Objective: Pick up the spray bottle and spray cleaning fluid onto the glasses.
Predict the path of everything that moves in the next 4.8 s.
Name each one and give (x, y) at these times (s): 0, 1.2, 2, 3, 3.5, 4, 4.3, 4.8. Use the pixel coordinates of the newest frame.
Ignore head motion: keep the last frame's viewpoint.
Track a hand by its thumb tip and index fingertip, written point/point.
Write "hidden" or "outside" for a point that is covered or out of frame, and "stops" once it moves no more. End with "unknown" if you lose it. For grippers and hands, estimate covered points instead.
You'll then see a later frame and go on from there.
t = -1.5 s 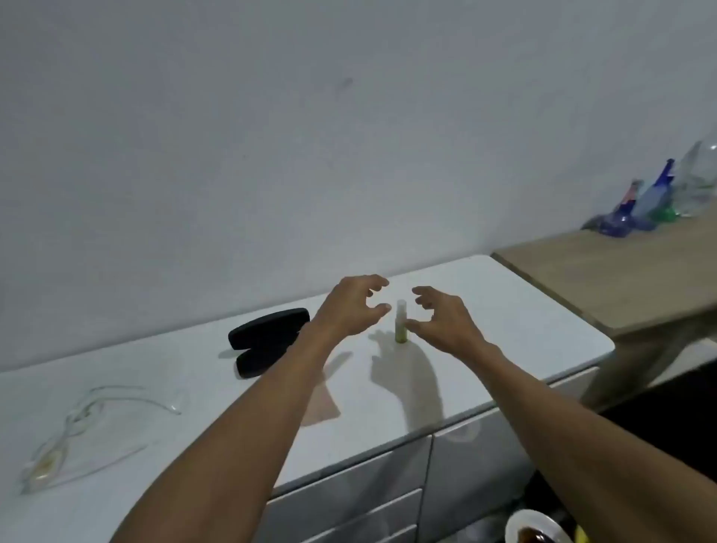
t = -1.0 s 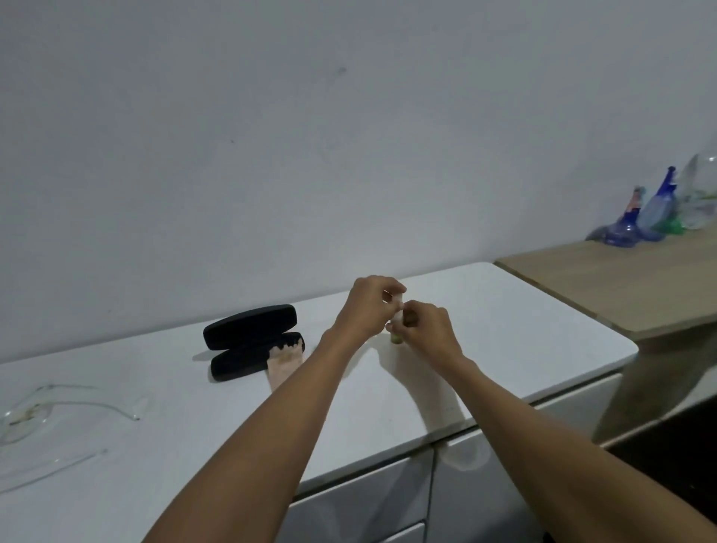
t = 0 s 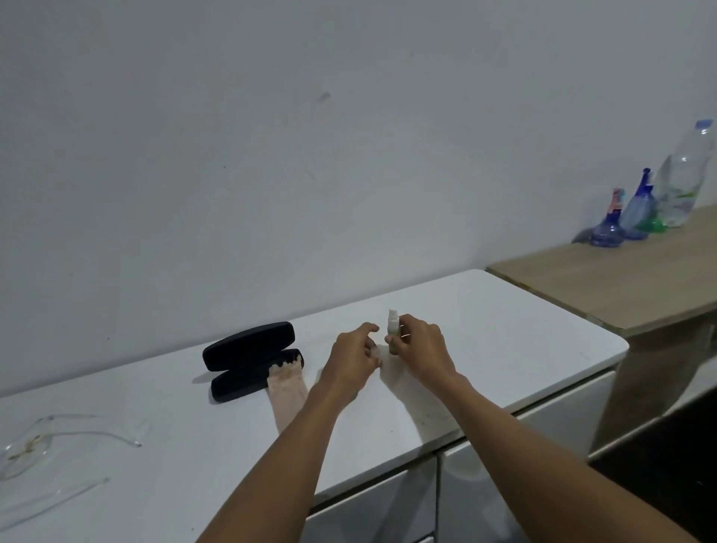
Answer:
small spray bottle with green label: (393, 333) (32, 379) (132, 364) (63, 393) (74, 391) outside (26, 414) (114, 378)
clear-framed glasses: (25, 453) (25, 453) (19, 458) (36, 396) (36, 398) (25, 399) (26, 402) (25, 379)
left hand: (373, 362)/(379, 332) outside outside outside outside outside outside outside
right hand: (390, 335)/(395, 338) (45, 389)/(8, 342) (142, 375)/(113, 337) (59, 392)/(34, 362) (75, 389)/(59, 368) outside (28, 412)/(12, 383) (114, 354)/(100, 345)

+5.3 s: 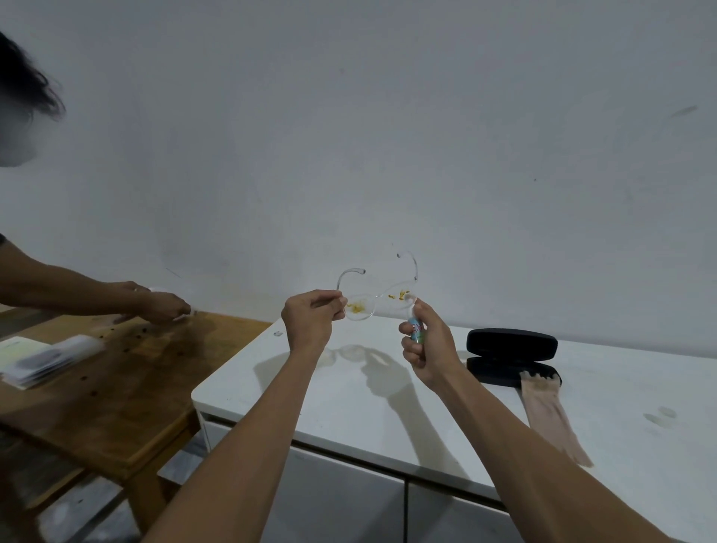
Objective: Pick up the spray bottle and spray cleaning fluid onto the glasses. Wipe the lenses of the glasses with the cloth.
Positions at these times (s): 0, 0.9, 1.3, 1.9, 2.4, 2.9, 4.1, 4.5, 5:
small spray bottle with green label: (417, 327) (499, 329) (650, 375) (711, 417) (710, 424) stops
clear-framed glasses: (379, 298) (395, 312) (437, 325) (467, 335) (460, 335) (441, 336) (451, 326) (441, 339) (439, 325)
peach cleaning cloth: (549, 416) (549, 416) (549, 416) (549, 416) (549, 416) (548, 413) (459, 339) (462, 355) (447, 332)
left hand: (343, 302)/(338, 298) (360, 313)/(358, 308) (401, 322)/(399, 316) (429, 331)/(426, 326) (421, 332)/(419, 327) (403, 334)/(400, 329) (410, 325)/(410, 321) (399, 335)/(398, 335) (400, 319)/(399, 320)
right hand: (414, 309)/(406, 301) (486, 326)/(494, 318) (633, 364)/(650, 354) (692, 415)/(710, 402) (567, 413)/(549, 406) (549, 431)/(535, 430) (461, 327)/(466, 329) (468, 343)/(472, 344) (452, 327)/(456, 328)

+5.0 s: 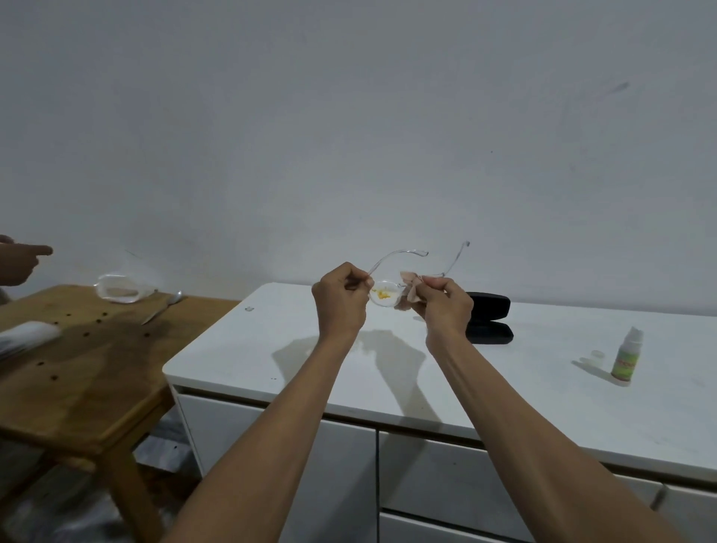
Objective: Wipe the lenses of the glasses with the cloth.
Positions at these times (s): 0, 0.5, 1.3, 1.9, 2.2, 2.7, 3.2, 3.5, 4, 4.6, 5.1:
clear-framed glasses: (403, 287) (399, 304) (397, 309) (404, 283) (392, 302) (409, 289) (411, 291) (404, 295) (397, 297) (399, 287) (401, 283)
peach cleaning cloth: (410, 291) (420, 314) (417, 325) (411, 284) (407, 316) (421, 284) (429, 288) (423, 303) (416, 321) (380, 310) (380, 297)
left hand: (367, 283)/(367, 284) (360, 299)/(357, 301) (360, 302)/(357, 304) (367, 280)/(366, 283) (357, 293)/(355, 295) (370, 287)/(367, 291) (375, 286)/(371, 290) (367, 293)/(365, 296) (359, 295)/(357, 298) (359, 289)/(357, 295) (360, 292)/(362, 295)
right hand: (415, 289)/(419, 289) (425, 307)/(427, 306) (420, 320)/(422, 319) (413, 283)/(418, 282) (408, 309)/(411, 309) (424, 277)/(431, 275) (435, 281)/(439, 279) (431, 290)/(433, 291) (415, 305)/(413, 310) (382, 303)/(383, 296) (369, 295)/(371, 288)

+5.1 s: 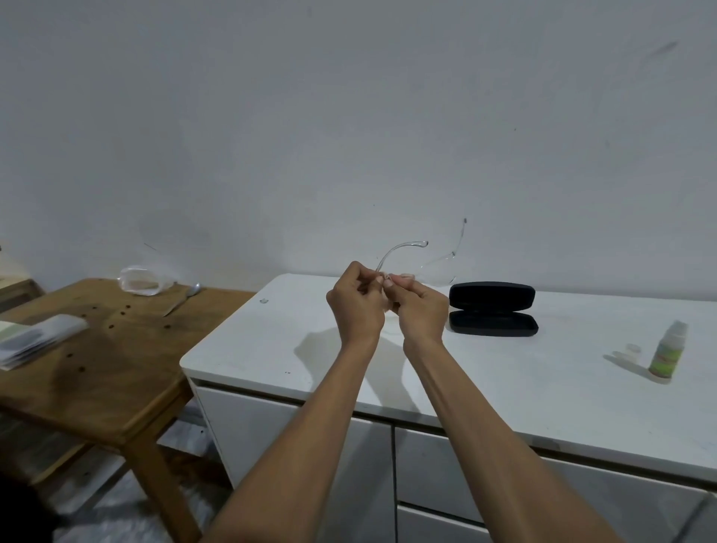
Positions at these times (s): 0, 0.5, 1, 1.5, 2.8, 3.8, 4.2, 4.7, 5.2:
clear-framed glasses: (417, 274) (421, 281) (435, 273) (427, 285) (427, 270) (427, 275) (420, 289) (430, 287) (422, 294)
peach cleaning cloth: (394, 289) (398, 304) (408, 295) (407, 314) (394, 291) (397, 300) (392, 312) (404, 307) (394, 315)
left hand: (373, 284)/(375, 287) (378, 291)/(375, 294) (392, 293)/(393, 295) (381, 299)/(379, 300) (382, 284)/(383, 284) (382, 296)/(383, 295) (374, 296)/(375, 295) (383, 304)/(384, 305) (378, 298)/(378, 301)
right hand: (383, 287)/(385, 280) (398, 298)/(396, 296) (407, 290)/(408, 281) (405, 307)/(405, 315) (394, 287)/(394, 279) (397, 296)/(396, 287) (392, 306)/(385, 298) (408, 309)/(402, 300) (397, 306)/(393, 300)

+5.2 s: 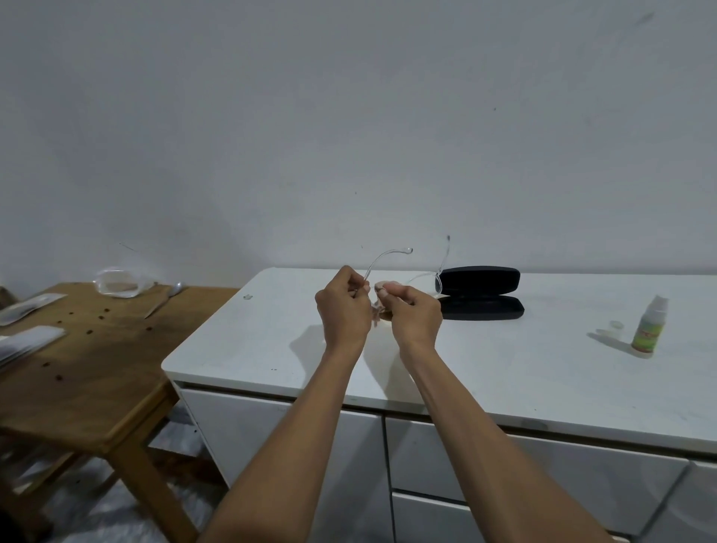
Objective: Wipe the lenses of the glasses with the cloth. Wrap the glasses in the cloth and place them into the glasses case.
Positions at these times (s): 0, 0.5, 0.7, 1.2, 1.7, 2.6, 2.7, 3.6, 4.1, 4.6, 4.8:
clear-framed glasses: (407, 282) (398, 279) (369, 274) (316, 311) (324, 313) stops
peach cleaning cloth: (380, 306) (376, 305) (388, 301) (410, 291) (413, 295) (498, 261) (505, 259) (473, 279) (488, 296) (499, 279) (494, 309)
left hand: (363, 289)/(363, 292) (352, 284)/(352, 285) (326, 282)/(329, 277) (276, 322)/(286, 313) (270, 335)/(287, 307) (470, 265)/(469, 262) (474, 254)/(477, 255) (440, 248)/(454, 253) (446, 251)/(447, 259) (446, 253)/(445, 255) (447, 295)/(446, 293)
right hand: (382, 296)/(378, 291) (379, 303)/(373, 297) (396, 300)/(390, 294) (423, 281)/(419, 282) (416, 282)/(409, 291) (488, 241)/(487, 250) (491, 246)/(499, 244) (503, 259)/(496, 261) (513, 244)/(515, 255) (518, 241)/(510, 243) (518, 293)/(514, 292)

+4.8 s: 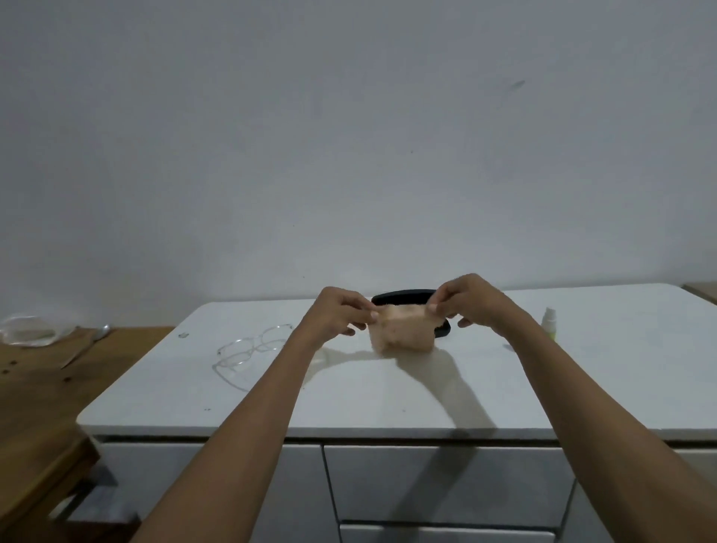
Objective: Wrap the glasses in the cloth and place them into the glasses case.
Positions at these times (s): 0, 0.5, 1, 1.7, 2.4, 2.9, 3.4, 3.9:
clear-framed glasses: (255, 346) (255, 346) (255, 346) (255, 346) (255, 346) (255, 346) (255, 346) (299, 337)
peach cleaning cloth: (403, 329) (404, 378) (404, 380) (405, 379) (404, 384) stops
left hand: (375, 319)/(375, 317) (380, 338)/(370, 365) (374, 348)/(373, 351) (385, 365)/(382, 355) (391, 408)/(381, 372) (286, 352)/(292, 340) (233, 372)/(239, 368) (270, 319)/(274, 313)
right hand: (437, 312)/(433, 312) (437, 343)/(437, 348) (438, 343)/(428, 344) (431, 366)/(417, 365) (435, 399)/(419, 370) (343, 360)/(332, 338) (318, 356)/(299, 352) (346, 301)/(343, 305)

